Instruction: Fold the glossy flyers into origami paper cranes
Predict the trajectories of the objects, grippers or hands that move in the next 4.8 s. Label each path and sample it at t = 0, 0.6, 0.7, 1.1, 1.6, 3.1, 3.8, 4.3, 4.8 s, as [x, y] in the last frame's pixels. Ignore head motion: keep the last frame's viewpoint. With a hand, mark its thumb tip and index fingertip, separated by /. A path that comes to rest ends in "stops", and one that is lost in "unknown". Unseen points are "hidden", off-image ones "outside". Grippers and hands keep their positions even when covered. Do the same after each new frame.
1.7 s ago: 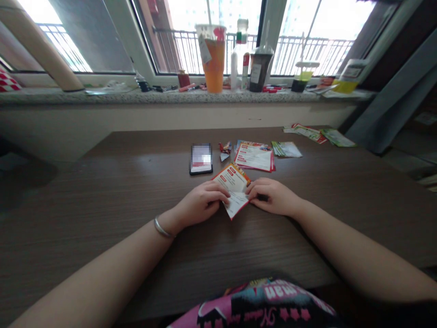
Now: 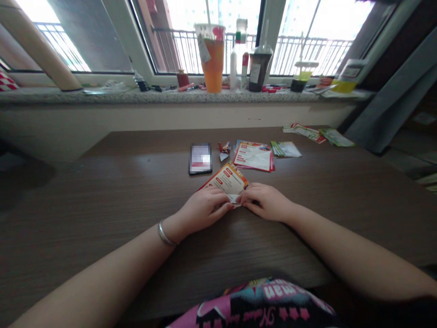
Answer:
left hand: [232, 206]/[231, 210] [224, 198]/[219, 204] [223, 199]/[218, 204] [222, 197]/[217, 201] [222, 197]/[217, 200] [227, 202]/[228, 202] [230, 207]/[234, 205] [229, 209]/[234, 209] [229, 206]/[235, 203]

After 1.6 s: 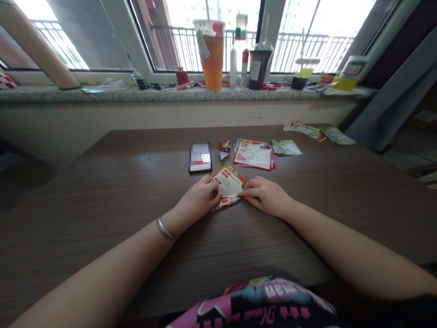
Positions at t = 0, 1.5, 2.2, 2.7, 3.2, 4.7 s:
left hand: [221, 195]/[217, 198] [226, 201]/[228, 200] [229, 205]/[233, 203] [228, 207]/[233, 207] [228, 204]/[235, 201] [226, 206]/[237, 202]

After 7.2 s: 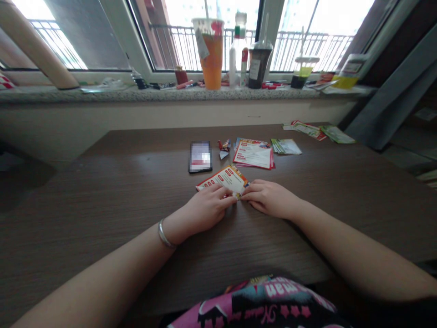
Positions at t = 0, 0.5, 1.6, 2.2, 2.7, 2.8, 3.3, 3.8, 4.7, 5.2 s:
glossy square flyer sheet: [230, 182] [230, 182] [230, 185] [230, 186] [236, 191] [236, 196] [232, 200] [233, 194] [241, 187] [247, 186]
left hand: [226, 206]/[237, 202] [229, 207]/[237, 202] [207, 205]/[223, 210] [207, 201]/[214, 204] [221, 202]/[222, 201] [222, 202]/[220, 202] [221, 199]/[228, 194] [228, 213]/[230, 186] [229, 206]/[236, 192] [235, 227]/[241, 195]
right hand: [248, 201]/[241, 201] [247, 202]/[242, 203] [249, 201]/[243, 203] [250, 201]/[245, 203] [254, 187]/[246, 186] [254, 187]/[246, 185] [249, 197]/[241, 192] [249, 215]/[238, 198] [250, 200]/[251, 204] [254, 184]/[256, 188]

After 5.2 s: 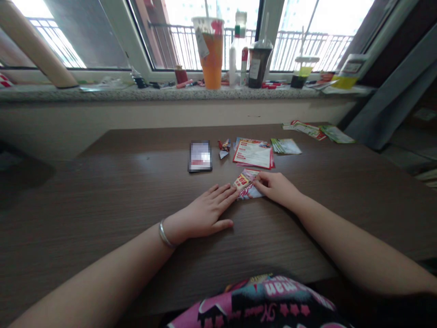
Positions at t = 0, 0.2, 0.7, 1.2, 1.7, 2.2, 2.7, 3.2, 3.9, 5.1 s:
left hand: [235, 226]/[241, 194] [235, 226]/[241, 195] [234, 226]/[244, 196] [234, 227]/[244, 198] [237, 228]/[246, 198] [233, 216]/[242, 203] [233, 212]/[241, 206] [233, 211]/[239, 206] [233, 210]/[238, 207] [227, 208]/[237, 205]
right hand: [254, 183]/[256, 187] [254, 182]/[257, 186] [256, 179]/[260, 183] [256, 178]/[261, 178] [246, 193]/[246, 193] [245, 192]/[247, 192] [244, 192]/[246, 191] [240, 195]/[245, 193] [240, 195]/[243, 193] [237, 202]/[240, 198]

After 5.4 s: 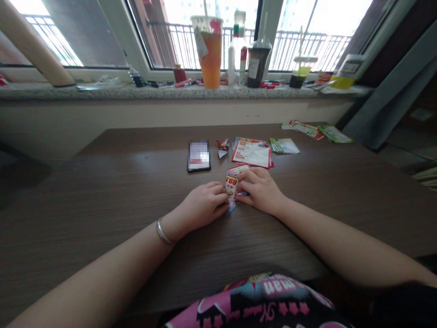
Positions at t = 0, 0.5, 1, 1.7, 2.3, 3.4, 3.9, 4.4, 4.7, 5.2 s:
left hand: [230, 206]/[228, 206] [232, 209]/[234, 197] [233, 209]/[237, 190] stops
right hand: [235, 199]/[238, 191] [236, 196]/[239, 190] [235, 205]/[239, 190] [244, 192]/[245, 181] [249, 185]/[250, 175] [254, 179]/[252, 174] [252, 177]/[248, 171] [243, 184]/[239, 171] [253, 173]/[246, 166] [246, 195]/[241, 180]

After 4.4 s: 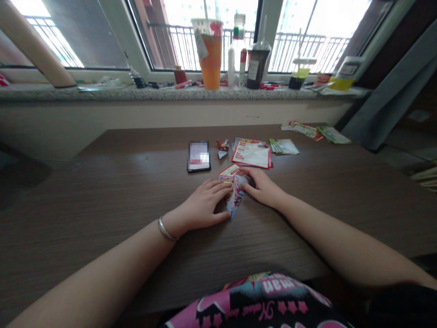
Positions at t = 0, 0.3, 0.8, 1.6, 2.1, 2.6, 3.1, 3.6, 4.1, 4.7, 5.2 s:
left hand: [231, 216]/[236, 190] [232, 213]/[237, 194] [231, 211]/[238, 195] [226, 196]/[226, 174] [216, 181]/[218, 167] [222, 198]/[230, 196] [217, 197]/[222, 194] [210, 196]/[210, 197] [207, 195]/[209, 196] [206, 194]/[204, 197] [207, 191]/[202, 195]
right hand: [242, 184]/[239, 172] [253, 173]/[245, 166] [245, 195]/[241, 180] [244, 203]/[235, 183] [244, 203]/[235, 184] [244, 200]/[240, 187] [251, 199]/[243, 189] [258, 195]/[248, 191] [258, 193]/[250, 192] [258, 187]/[257, 191] [258, 184]/[258, 187]

